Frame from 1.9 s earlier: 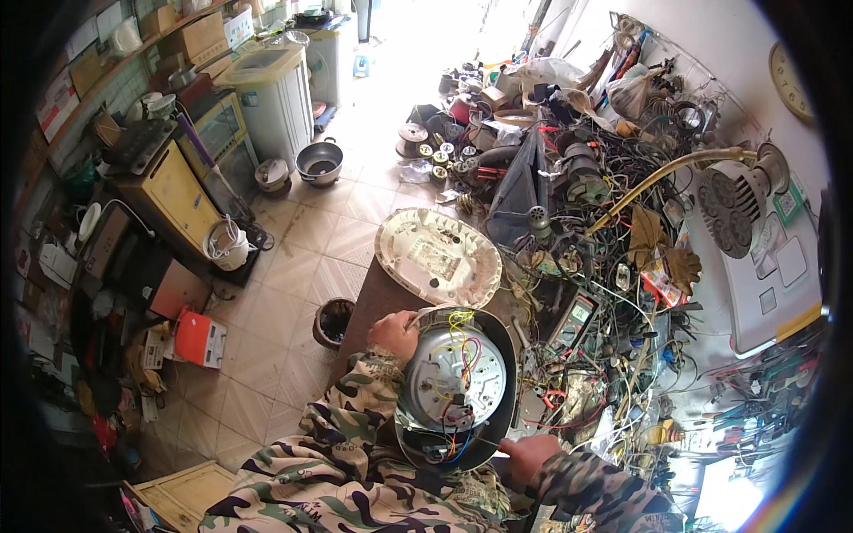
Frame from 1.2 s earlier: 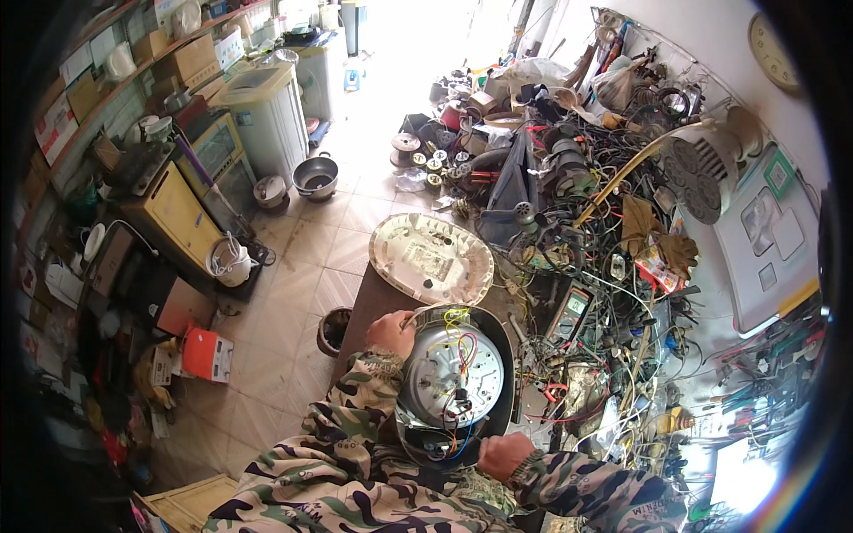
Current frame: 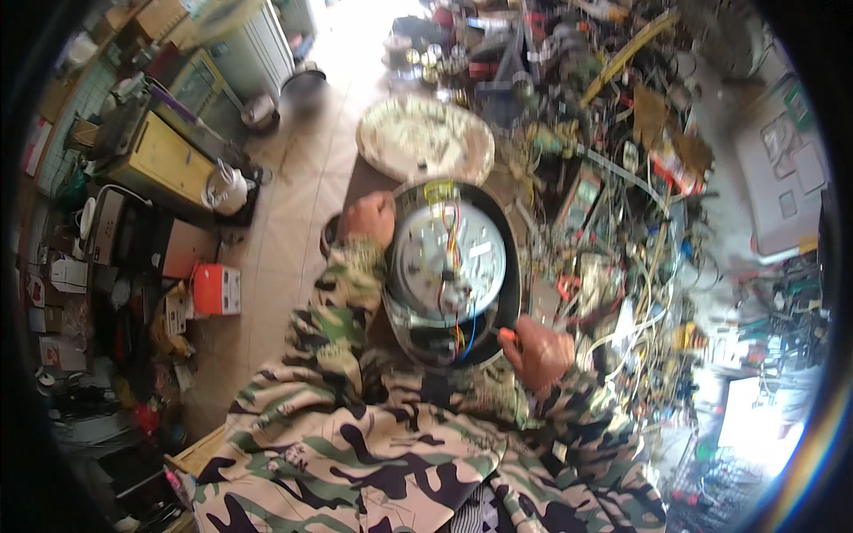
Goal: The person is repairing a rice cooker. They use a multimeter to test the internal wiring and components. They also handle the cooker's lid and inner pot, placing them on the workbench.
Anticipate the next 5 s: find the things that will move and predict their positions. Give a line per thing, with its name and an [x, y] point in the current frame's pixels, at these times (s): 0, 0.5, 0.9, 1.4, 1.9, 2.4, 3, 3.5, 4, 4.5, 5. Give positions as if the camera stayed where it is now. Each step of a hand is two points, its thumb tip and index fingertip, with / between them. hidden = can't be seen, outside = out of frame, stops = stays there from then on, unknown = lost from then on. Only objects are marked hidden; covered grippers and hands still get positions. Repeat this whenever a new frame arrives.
left hand: [389, 199]/[388, 195] [396, 199]/[393, 193] [398, 201]/[391, 193] [369, 228]/[374, 231] [394, 293]/[406, 297] [430, 317]/[439, 320] [449, 310]/[460, 315] stops
right hand: [502, 338]/[520, 337] [510, 355]/[517, 339] [509, 349]/[515, 334] [501, 350]/[515, 325] [524, 355]/[527, 332] [507, 344]/[516, 335] [514, 346]/[521, 331] [509, 342]/[523, 320] [508, 338]/[525, 314] [510, 344]/[526, 314] [515, 343]/[520, 315]

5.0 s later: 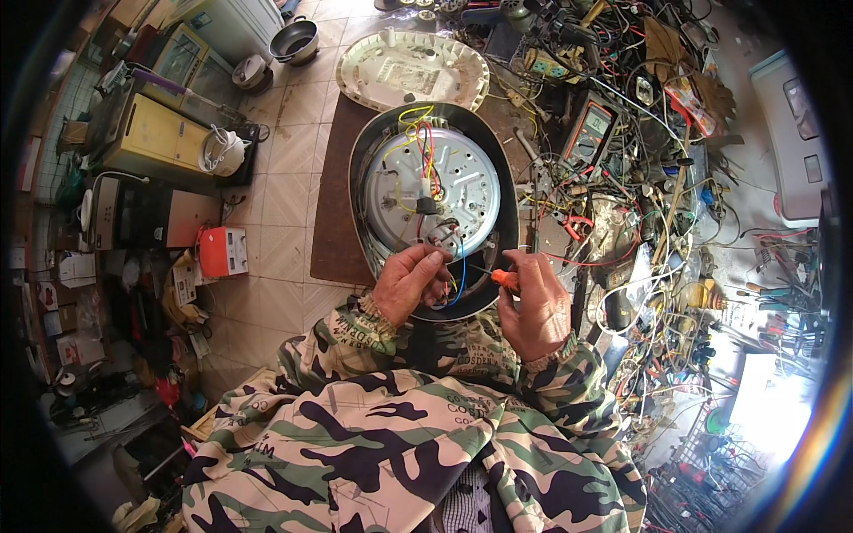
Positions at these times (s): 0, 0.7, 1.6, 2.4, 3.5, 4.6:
orange-handled screwdriver: [503, 278] [500, 279] [540, 291] [530, 297] [450, 293] [432, 305]
left hand: [435, 254]/[450, 259] [433, 253]/[448, 258] [431, 250]/[446, 259] [348, 236]/[361, 230] [376, 220]/[360, 208] [376, 222]/[362, 210]
right hand: [508, 287]/[511, 255] [498, 281]/[510, 252] [556, 305]/[562, 276] [554, 315]/[570, 284] [461, 308]/[459, 287] [447, 335]/[433, 317]

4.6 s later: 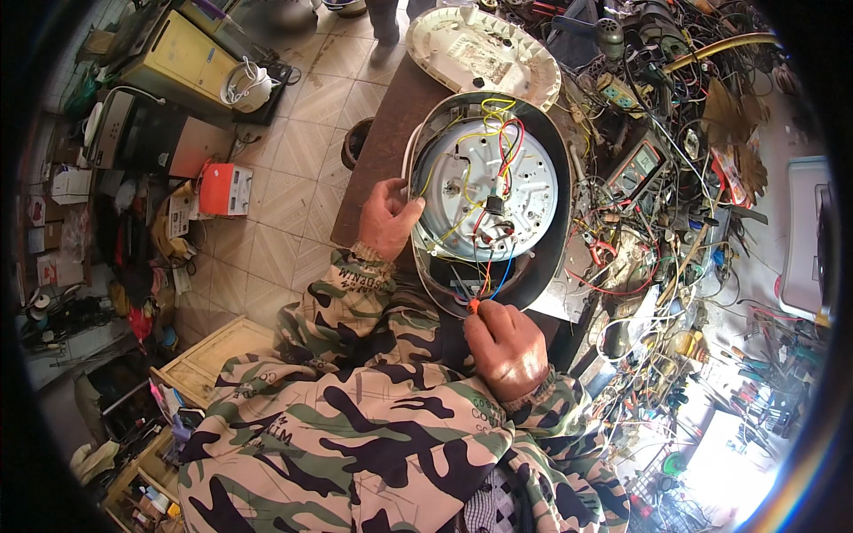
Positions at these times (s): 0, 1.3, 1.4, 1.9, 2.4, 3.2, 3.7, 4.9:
left hand: [420, 201]/[404, 184] [453, 107]/[451, 104] [456, 108]/[454, 104] [452, 104]/[448, 100] [448, 107]/[444, 103] [441, 110]/[440, 106] [448, 111]/[447, 106] [448, 106]/[442, 101]
right hand: [481, 338]/[474, 318] [481, 320]/[489, 311] [481, 318]/[486, 306] [485, 324]/[504, 318] [469, 318]/[493, 305] [475, 323]/[473, 316] [483, 315]/[494, 299] [502, 326]/[504, 303]

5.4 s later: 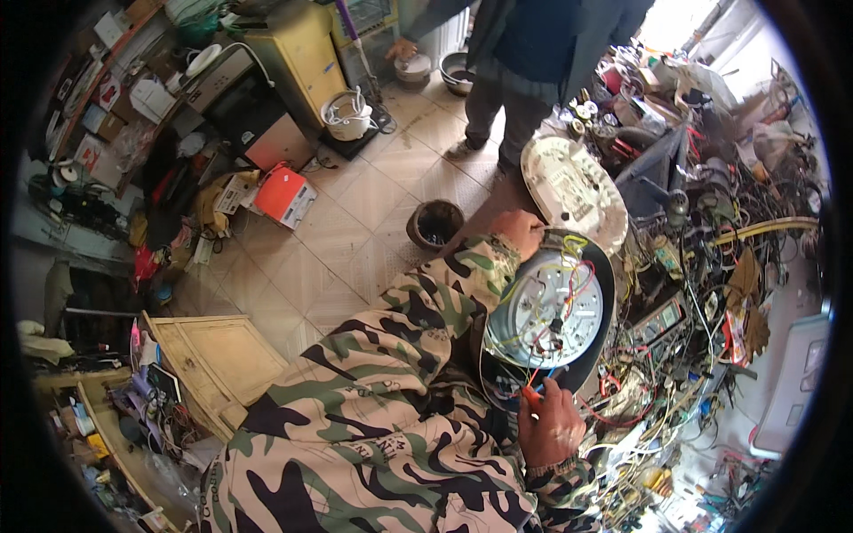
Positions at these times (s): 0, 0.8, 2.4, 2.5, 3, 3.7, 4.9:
left hand: [543, 232]/[541, 227] [532, 229]/[531, 226] [538, 231]/[533, 225] [538, 231]/[531, 225] [534, 229]/[528, 224] [537, 231]/[529, 227] [472, 345]/[489, 333]
right hand: [527, 396]/[542, 388] [520, 400]/[537, 390] [525, 401]/[541, 390] [524, 402]/[541, 390] [526, 397]/[545, 384] [526, 402]/[545, 387] [521, 398]/[552, 373]

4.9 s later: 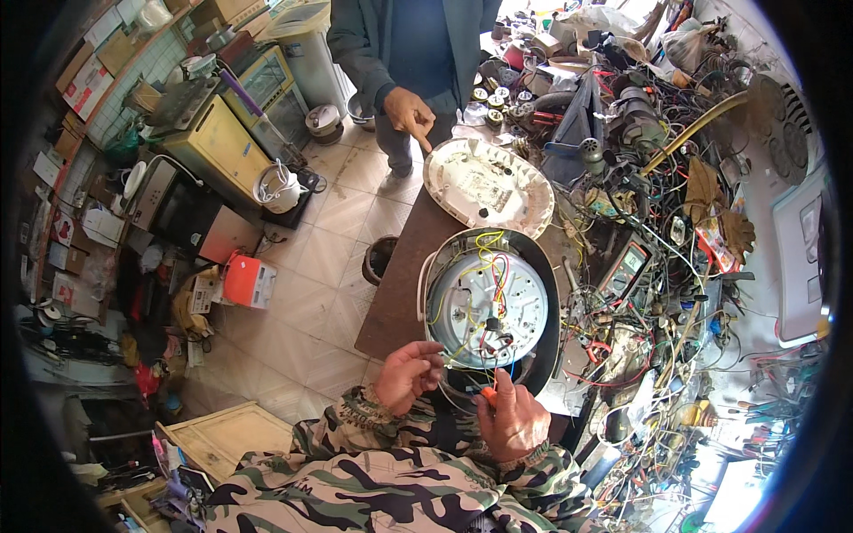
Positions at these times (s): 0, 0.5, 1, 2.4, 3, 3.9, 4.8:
orange-handled screwdriver: [488, 394] [489, 400] [490, 404] [489, 405] [489, 408] [491, 407] [557, 446]
left hand: [426, 363]/[440, 348] [443, 371]/[458, 368] [468, 373]/[488, 358] [451, 379]/[465, 375] [450, 396]/[463, 405] [466, 383]/[477, 387] [449, 391]/[455, 392]
right hand: [482, 400]/[501, 370] [481, 406]/[503, 380] [484, 410]/[505, 385] [479, 412]/[503, 387] [481, 416]/[504, 394] [484, 411]/[504, 391] [562, 453]/[587, 437]

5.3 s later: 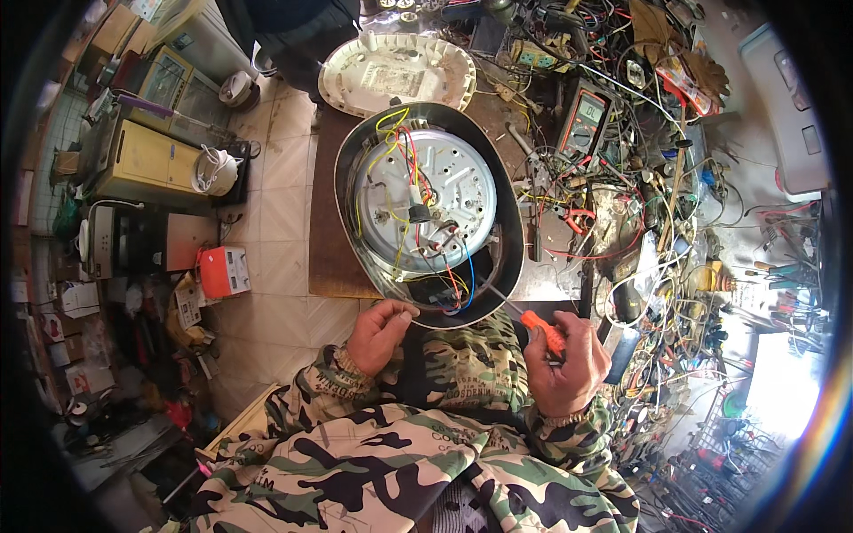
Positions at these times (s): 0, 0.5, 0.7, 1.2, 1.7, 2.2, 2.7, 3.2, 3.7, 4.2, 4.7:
orange-handled screwdriver: [533, 322] [552, 349] [524, 364] [461, 316] [475, 311] [454, 317] [435, 314] [478, 296] [444, 322] [449, 323] [513, 315]
left hand: [408, 316]/[418, 314] [402, 310]/[411, 309] [396, 302]/[404, 313] [398, 299]/[405, 317] [398, 300]/[405, 317] [401, 301]/[407, 317] [415, 297]/[420, 312] [427, 285]/[434, 295] [399, 274]/[409, 279] [261, 237]/[273, 228] [340, 234]/[354, 240]
right hand: [541, 331]/[561, 314] [563, 360]/[590, 345] [543, 377]/[563, 362] [466, 320]/[476, 310] [472, 311]/[494, 306] [455, 324]/[468, 317] [438, 329]/[435, 326] [464, 300]/[469, 291] [442, 324]/[448, 313] [456, 326]/[448, 312] [517, 322]/[531, 308]

